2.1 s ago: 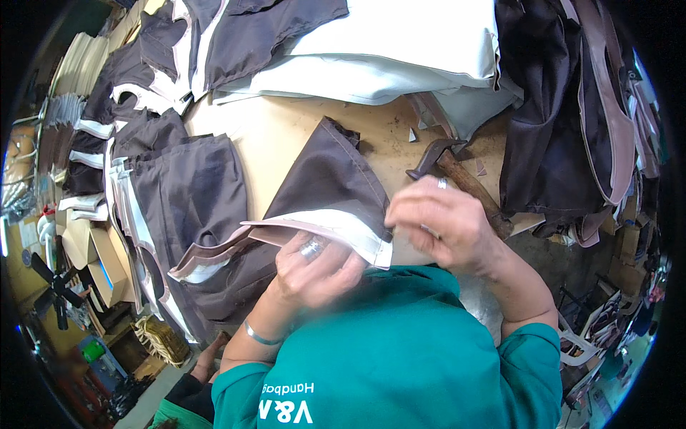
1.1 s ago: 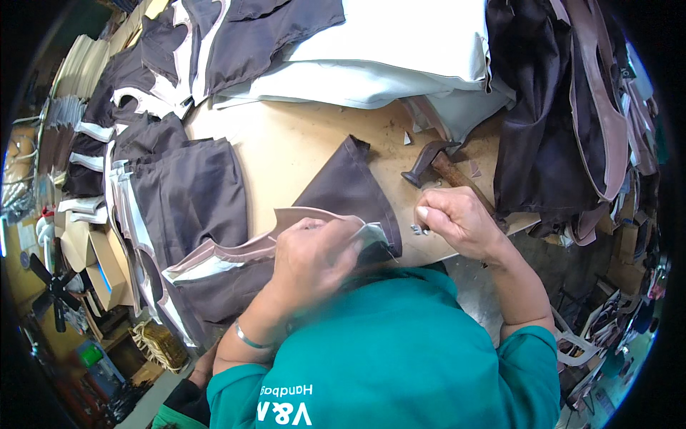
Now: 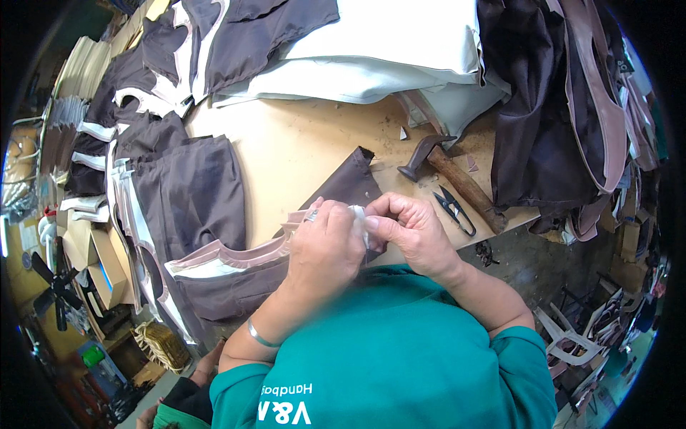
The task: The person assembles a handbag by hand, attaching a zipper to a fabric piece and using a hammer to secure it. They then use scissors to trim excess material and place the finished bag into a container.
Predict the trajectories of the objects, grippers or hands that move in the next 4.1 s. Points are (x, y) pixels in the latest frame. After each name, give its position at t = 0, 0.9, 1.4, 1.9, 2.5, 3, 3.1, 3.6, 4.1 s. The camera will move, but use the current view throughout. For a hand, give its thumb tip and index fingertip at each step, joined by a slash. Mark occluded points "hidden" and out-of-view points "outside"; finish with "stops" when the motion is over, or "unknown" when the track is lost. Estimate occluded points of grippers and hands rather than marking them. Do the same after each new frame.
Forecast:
dark brown bag lining with pink leather trim: (277, 257) (269, 258) (280, 255) (282, 254) (279, 243) (275, 242) (272, 242) (274, 242) (276, 219)
left hand: (358, 226)/(350, 217) (358, 215)/(346, 199) (356, 210)/(344, 198) (361, 215)/(355, 199) (356, 219)/(350, 213) (345, 217)/(339, 212) (344, 215)/(338, 210) (351, 219)/(347, 218) (332, 220)/(327, 225)
right hand: (369, 219)/(363, 225) (377, 211)/(374, 207) (380, 212)/(378, 197) (375, 209)/(379, 200) (362, 198)/(362, 193) (363, 199)/(358, 191) (363, 200)/(358, 192) (363, 199)/(365, 197) (385, 174)/(389, 172)

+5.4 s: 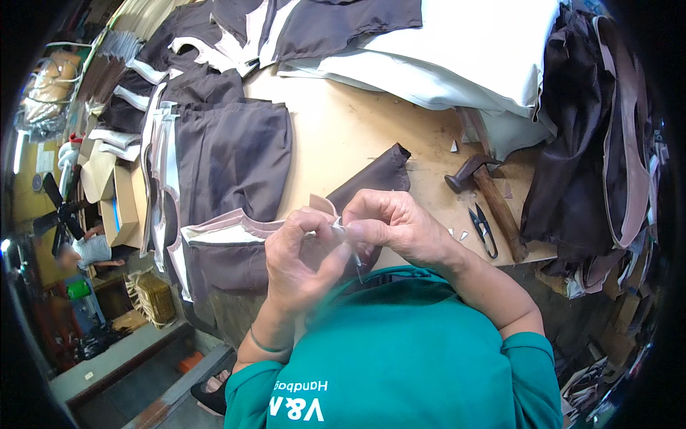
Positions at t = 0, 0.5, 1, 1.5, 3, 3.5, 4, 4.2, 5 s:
dark brown bag lining with pink leather trim: (263, 245) (359, 219) (363, 231) (360, 261) (368, 253) (350, 249) (338, 160) (324, 163) (335, 170)
black thread snips: (483, 231) (480, 235) (476, 239) (436, 237) (456, 225) (467, 212) stops
left hand: (351, 248)/(328, 229) (354, 235)/(343, 208) (379, 225)/(377, 205) (411, 236)/(410, 222) (395, 225)/(384, 211) (349, 229)/(340, 218) (336, 229)/(336, 214) (347, 231)/(353, 217) (374, 254)/(364, 224)
right hand: (350, 226)/(346, 235) (459, 210)/(461, 199) (473, 247)/(480, 226) (453, 220)/(420, 235) (450, 228)/(455, 225) (382, 216)/(354, 188) (395, 200)/(368, 181) (386, 227)/(370, 201) (381, 247)/(377, 207)

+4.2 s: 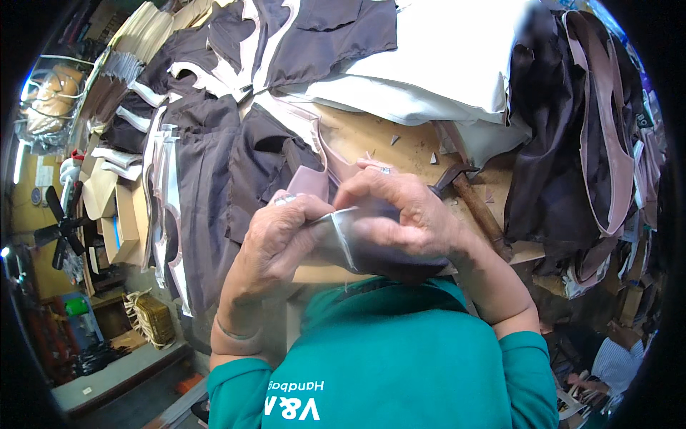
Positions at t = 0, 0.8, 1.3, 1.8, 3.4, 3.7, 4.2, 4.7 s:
dark brown bag lining with pink leather trim: (305, 177) (316, 183) (315, 184) (319, 184) (319, 195) stops
left hand: (328, 235)/(332, 223) (353, 255)/(344, 230) (347, 244)/(341, 233) (340, 215)/(343, 238) (355, 268)/(351, 254) (336, 251)/(336, 240) (342, 246)/(333, 248) (332, 258)/(340, 252)
right hand: (362, 229)/(346, 208) (358, 248)/(353, 213) (359, 218)/(358, 213) (359, 219)/(357, 211) (364, 235)/(362, 229) (376, 237)/(370, 225) (367, 239)/(359, 228) (373, 232)/(367, 232)

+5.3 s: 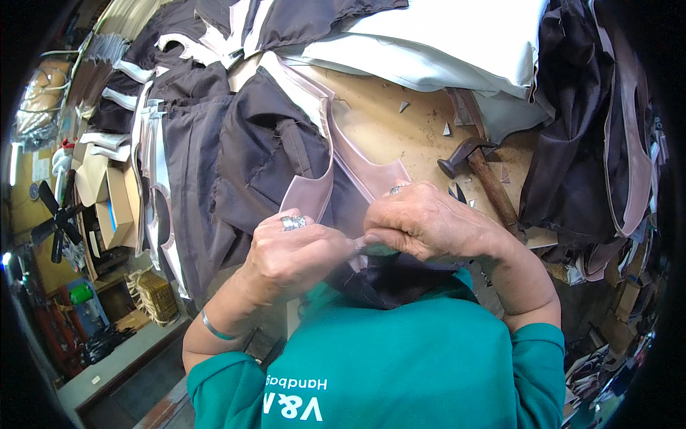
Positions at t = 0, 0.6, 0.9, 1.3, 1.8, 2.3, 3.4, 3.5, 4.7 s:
left hand: (347, 255)/(353, 245) (352, 257)/(353, 250) (340, 258)/(343, 248) (345, 250)/(337, 237) (338, 261)/(339, 245) (346, 257)/(346, 239) (335, 256)/(339, 243) (336, 256)/(343, 243) (340, 264)/(346, 257)
right hand: (369, 241)/(373, 234) (364, 248)/(375, 245) (371, 247)/(380, 251) (376, 240)/(381, 251) (377, 239)/(385, 254) (380, 238)/(388, 253) (364, 257)/(351, 245) (362, 255)/(350, 243) (375, 259)/(392, 257)

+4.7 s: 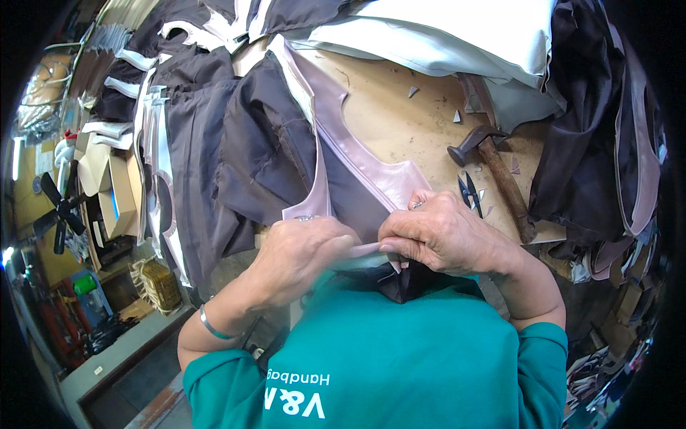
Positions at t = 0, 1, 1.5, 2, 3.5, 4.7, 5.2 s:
dark brown bag lining with pink leather trim: (319, 177) (324, 178) (325, 178) (340, 175) (275, 98) (272, 107) (273, 87)
hammer with wooden handle: (497, 167) (497, 167) (497, 167) (497, 167) (383, 99) (412, 182) (390, 139)
left hand: (345, 252)/(351, 245) (341, 254)/(343, 247) (365, 259)/(359, 250) (327, 183)/(333, 157) (353, 146)/(324, 102) (346, 139)/(337, 132) (338, 139)/(332, 131)
right hand: (382, 247)/(400, 246) (385, 238)/(398, 244) (380, 248)/(393, 249) (379, 300)/(382, 289) (379, 105)/(369, 72) (414, 189)/(388, 152) (386, 140)/(382, 120)

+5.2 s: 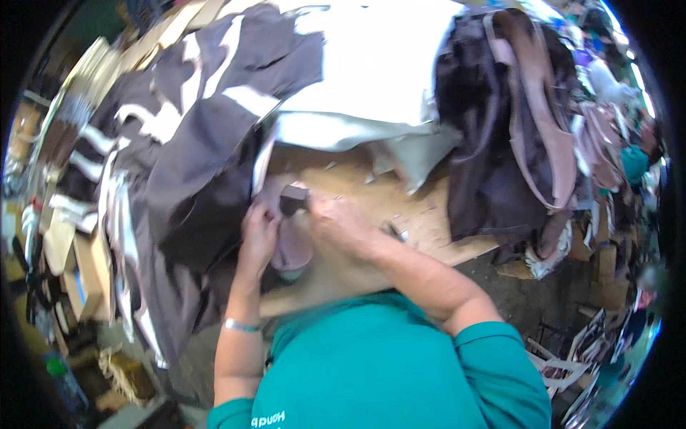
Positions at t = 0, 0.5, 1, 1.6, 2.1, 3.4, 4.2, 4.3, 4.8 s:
dark brown bag lining with pink leather trim: (220, 177) (208, 182) (206, 199) (149, 255) (190, 209) (226, 209) (220, 220) stops
black thread snips: (392, 232) (392, 232) (392, 232) (392, 232) hidden (397, 234) (320, 250) (318, 251) (314, 248)
left hand: (277, 217)/(271, 211) (264, 225)/(259, 223) (263, 240)/(267, 216) (61, 219)/(67, 186) (219, 245)/(219, 227) (279, 240)/(285, 232) (289, 252)/(295, 246) (292, 253)/(299, 245) (296, 253)/(304, 245)
right hand: (316, 211)/(311, 195) (331, 317)/(302, 301) (292, 198)/(263, 170) (182, 189)/(188, 184) (239, 198)/(236, 219) (400, 247)/(406, 230) (329, 237)/(316, 256) (324, 240)/(317, 257) (317, 243)/(321, 258)

